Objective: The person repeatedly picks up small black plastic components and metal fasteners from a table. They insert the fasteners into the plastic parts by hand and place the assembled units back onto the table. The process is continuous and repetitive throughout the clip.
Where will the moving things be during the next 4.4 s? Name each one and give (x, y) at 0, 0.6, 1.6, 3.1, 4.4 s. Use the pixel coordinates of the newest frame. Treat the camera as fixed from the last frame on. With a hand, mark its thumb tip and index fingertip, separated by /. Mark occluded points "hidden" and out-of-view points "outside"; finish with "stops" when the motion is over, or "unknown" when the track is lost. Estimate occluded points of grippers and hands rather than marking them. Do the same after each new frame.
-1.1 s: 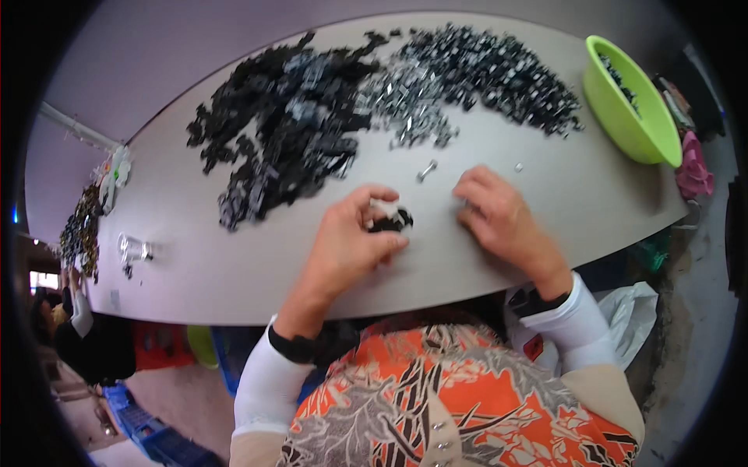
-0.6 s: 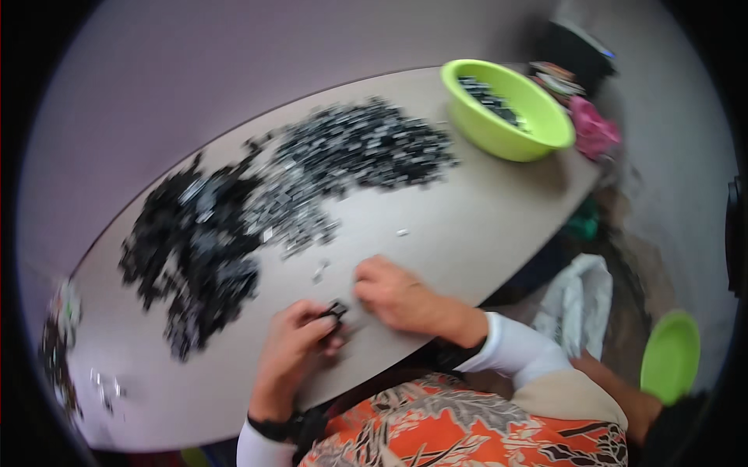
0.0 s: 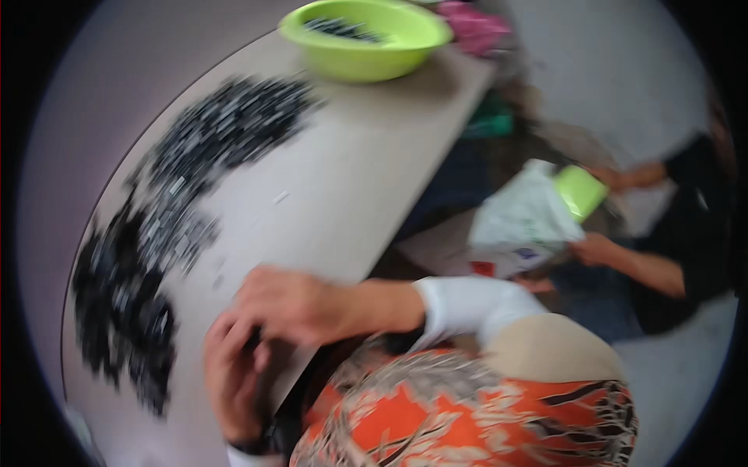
black plastic toy car chassis: (252, 339) (278, 332) outside (251, 325) (244, 394)
metal axle with wheels: hidden (286, 325) hidden (257, 319) (259, 387)
left hand: (243, 319)/(253, 316) (270, 320)/(278, 323) outside (241, 313)/(259, 303) (245, 397)/(232, 401)
right hand: (268, 331)/(244, 325) (295, 333)/(271, 317) (238, 271)/(230, 262) (265, 312)/(250, 316) (278, 256)/(256, 250)

